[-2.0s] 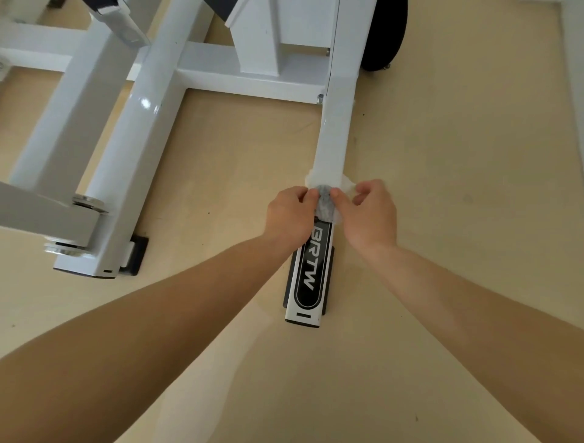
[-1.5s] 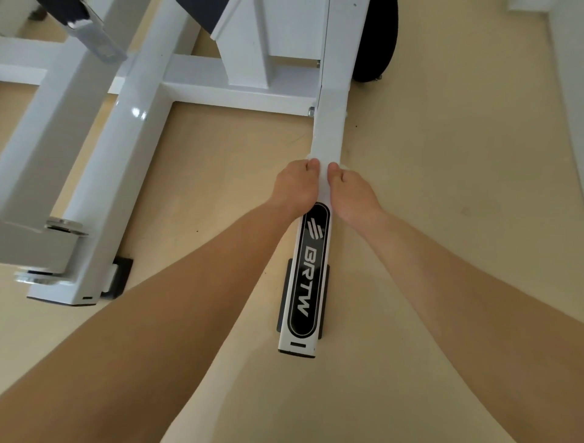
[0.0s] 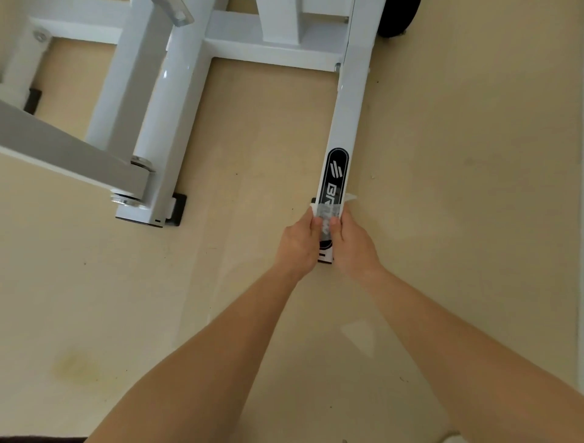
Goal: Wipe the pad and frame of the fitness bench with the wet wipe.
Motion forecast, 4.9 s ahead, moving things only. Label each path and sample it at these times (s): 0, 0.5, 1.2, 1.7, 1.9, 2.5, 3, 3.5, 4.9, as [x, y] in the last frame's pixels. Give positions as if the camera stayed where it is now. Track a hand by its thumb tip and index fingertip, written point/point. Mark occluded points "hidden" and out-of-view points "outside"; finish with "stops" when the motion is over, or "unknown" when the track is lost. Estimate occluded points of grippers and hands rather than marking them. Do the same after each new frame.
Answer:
white wet wipe: [328, 210] [340, 142] [354, 77] [353, 79] [355, 83] [365, 53] [365, 48] [349, 110] outside
left hand: [315, 217]/[322, 221] [329, 136]/[334, 156] [346, 64]/[342, 83] [340, 67]/[340, 86] [339, 85]/[341, 89] [348, 73]/[361, 51] [348, 76]/[359, 56] [342, 115]/[339, 128] outside
right hand: [332, 215]/[330, 208] [350, 133]/[343, 141] [370, 82]/[367, 79] [362, 67]/[360, 90] [365, 88]/[363, 96] [373, 85]/[370, 51] [371, 83]/[366, 55] [361, 119]/[349, 119] outside

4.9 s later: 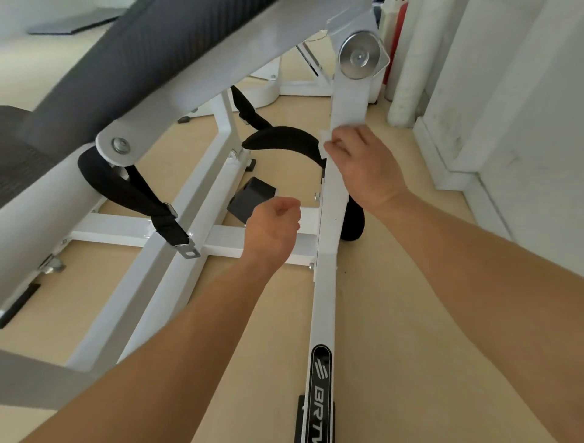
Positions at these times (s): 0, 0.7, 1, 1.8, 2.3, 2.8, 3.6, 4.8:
white wet wipe: [326, 141] [331, 146] [345, 108] [330, 164] [320, 246] [326, 223] [314, 246] [250, 231]
left hand: [292, 208]/[299, 202] [278, 206]/[280, 198] [280, 205]/[281, 197] [282, 233]/[283, 225] [279, 285]/[281, 277] [282, 277]/[283, 270] [276, 298]/[275, 290] [250, 230]/[248, 229]
right hand: [352, 156]/[339, 143] [352, 187]/[342, 142] [357, 160]/[355, 108] [348, 204]/[342, 166] [346, 266]/[325, 247] [350, 247]/[332, 225] [344, 268]/[321, 247] [311, 281]/[311, 256]

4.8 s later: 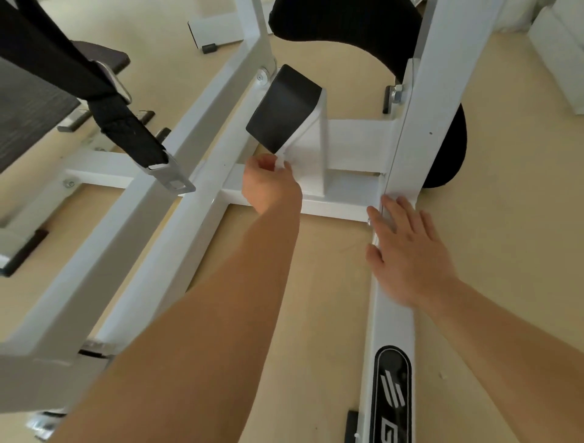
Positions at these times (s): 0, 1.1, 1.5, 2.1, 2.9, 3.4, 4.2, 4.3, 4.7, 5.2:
white wet wipe: [280, 163] [306, 169] [309, 167] [305, 193] [311, 193] [355, 144] [336, 176] [340, 161] [359, 147] [372, 131]
left hand: [280, 162]/[277, 159] [298, 160]/[299, 162] [299, 158]/[300, 159] [298, 183]/[296, 184] [301, 182]/[300, 182] [351, 145]/[356, 134] [350, 194]/[343, 167] [353, 181]/[346, 151] [354, 150]/[354, 140] [373, 126]/[370, 135]
right hand: [374, 242]/[373, 205] [377, 244]/[369, 221] [378, 245]/[368, 224] [377, 244]/[369, 224] [377, 245]/[369, 224] [380, 246]/[370, 227] [377, 245]/[368, 225] [377, 245]/[368, 224] [379, 245]/[369, 225] [379, 245]/[372, 235]

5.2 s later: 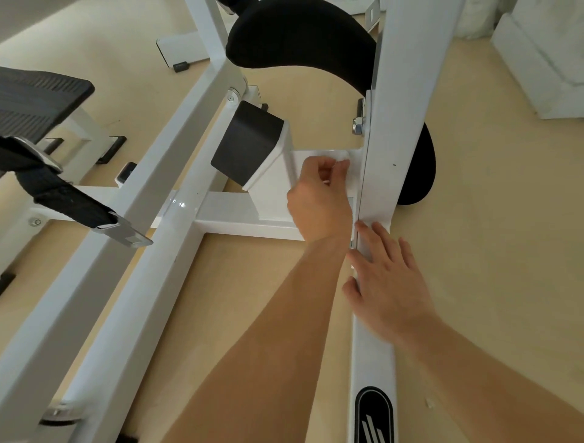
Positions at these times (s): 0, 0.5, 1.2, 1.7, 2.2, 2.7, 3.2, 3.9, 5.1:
white wet wipe: [339, 162] [337, 191] [317, 176] [343, 179] [323, 189] [315, 222] [322, 204] [324, 203] [260, 307]
left hand: [340, 157]/[337, 166] [335, 191]/[335, 200] [310, 177]/[312, 184] [343, 178]/[344, 188] [312, 185]/[318, 194] [303, 224]/[312, 219] [313, 247]/[321, 228] [317, 238]/[329, 208] [245, 305]/[245, 299]
right hand: [355, 277]/[350, 262] [355, 278]/[345, 254] [355, 280]/[348, 258] [356, 279]/[351, 260] [355, 279]/[348, 256] [354, 278]/[345, 252] [354, 277]/[345, 248] [352, 278]/[346, 251] [255, 320]/[255, 286]

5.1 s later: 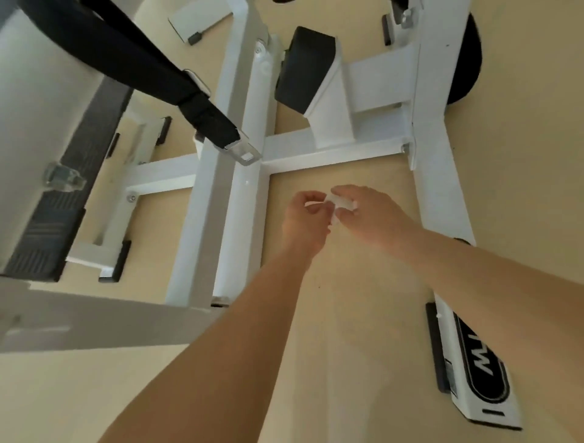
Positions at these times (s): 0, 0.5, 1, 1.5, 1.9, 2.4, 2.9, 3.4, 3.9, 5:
white wet wipe: [339, 202] [263, 269] [305, 240] [260, 269] outside hidden hidden hidden hidden hidden
left hand: [327, 203]/[326, 199] [252, 260]/[248, 259] [292, 241]/[293, 235] [256, 279]/[259, 275] [297, 433]/[300, 422] unknown
right hand: [339, 210]/[331, 189] [251, 260]/[251, 265] [304, 230]/[299, 230] [258, 273]/[246, 266] [383, 423]/[373, 435] unknown

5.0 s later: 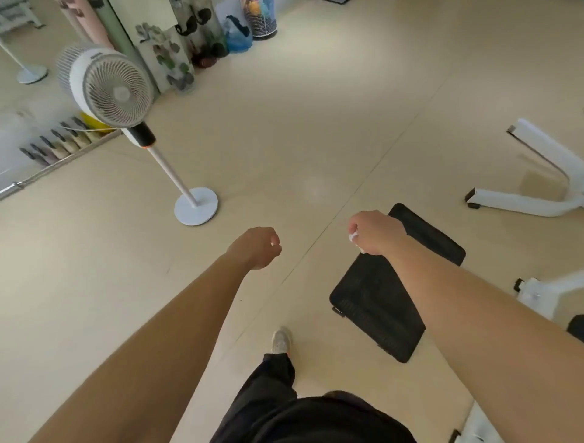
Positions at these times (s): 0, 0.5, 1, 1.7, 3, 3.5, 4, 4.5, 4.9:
white wet wipe: [355, 240] [407, 148] [503, 106] outside outside outside outside outside outside
left hand: [277, 246]/[277, 245] [354, 119]/[354, 123] [467, 64]/[465, 70] outside outside outside outside outside outside
right hand: [359, 234]/[356, 237] [411, 142]/[407, 144] [510, 99]/[507, 101] outside outside outside outside outside outside

